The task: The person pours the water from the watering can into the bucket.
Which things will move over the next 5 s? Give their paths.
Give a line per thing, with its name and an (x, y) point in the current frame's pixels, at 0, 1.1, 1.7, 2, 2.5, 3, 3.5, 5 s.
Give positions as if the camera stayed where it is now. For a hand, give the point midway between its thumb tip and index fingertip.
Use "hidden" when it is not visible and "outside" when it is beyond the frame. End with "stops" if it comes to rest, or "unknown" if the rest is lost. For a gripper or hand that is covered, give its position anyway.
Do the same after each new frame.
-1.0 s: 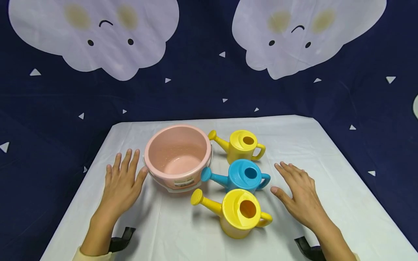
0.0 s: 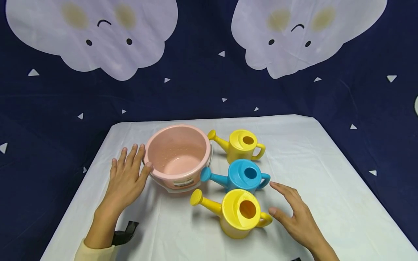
right hand: (270, 196) (265, 208) (262, 211) (262, 213) (261, 216) (261, 219) (262, 218) (267, 217)

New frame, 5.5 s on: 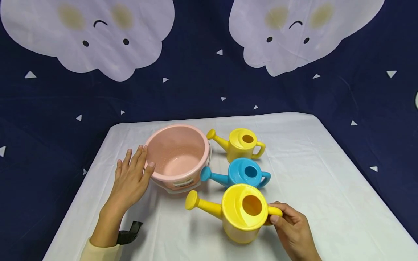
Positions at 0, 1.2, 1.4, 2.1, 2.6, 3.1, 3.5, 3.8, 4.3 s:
yellow toy watering can: (243, 213) (244, 200) (246, 191) (250, 163) (246, 146) (240, 137) (237, 133) (233, 131) (231, 127)
right hand: (269, 211) (272, 193) (275, 185) (282, 155) (274, 137) (267, 126) (261, 120) (257, 116) (252, 112)

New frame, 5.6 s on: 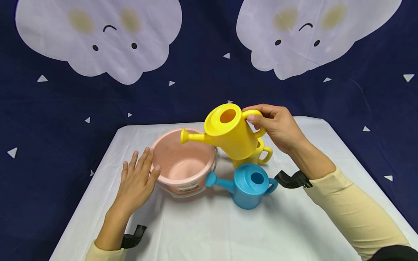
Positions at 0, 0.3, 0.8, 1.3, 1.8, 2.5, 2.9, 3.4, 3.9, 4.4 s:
right hand: (247, 113) (245, 113) (244, 112) (242, 110) (240, 108) (236, 107) (234, 107) (231, 106) stops

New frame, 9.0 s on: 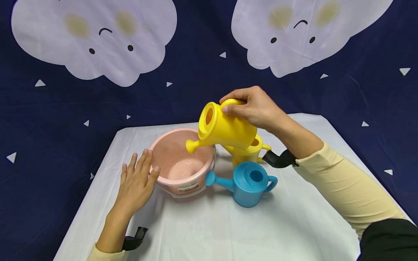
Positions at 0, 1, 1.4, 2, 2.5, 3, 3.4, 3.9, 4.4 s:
right hand: (222, 107) (218, 106) (216, 106) (214, 106) stops

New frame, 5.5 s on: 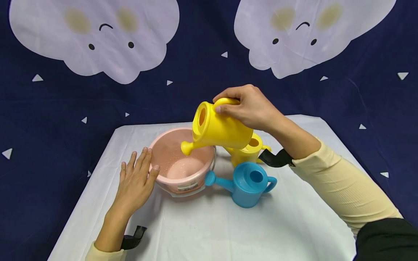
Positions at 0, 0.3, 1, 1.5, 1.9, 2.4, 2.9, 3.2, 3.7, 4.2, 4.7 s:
yellow toy watering can: (223, 125) (223, 124) (223, 128) (229, 132) (231, 136) (234, 144) (237, 152) (236, 162) (234, 171) (232, 179) (233, 184)
right hand: (216, 106) (218, 105) (227, 107) (239, 112) (247, 118) (256, 129) (262, 139) (262, 151) (260, 160) (259, 167) (261, 175)

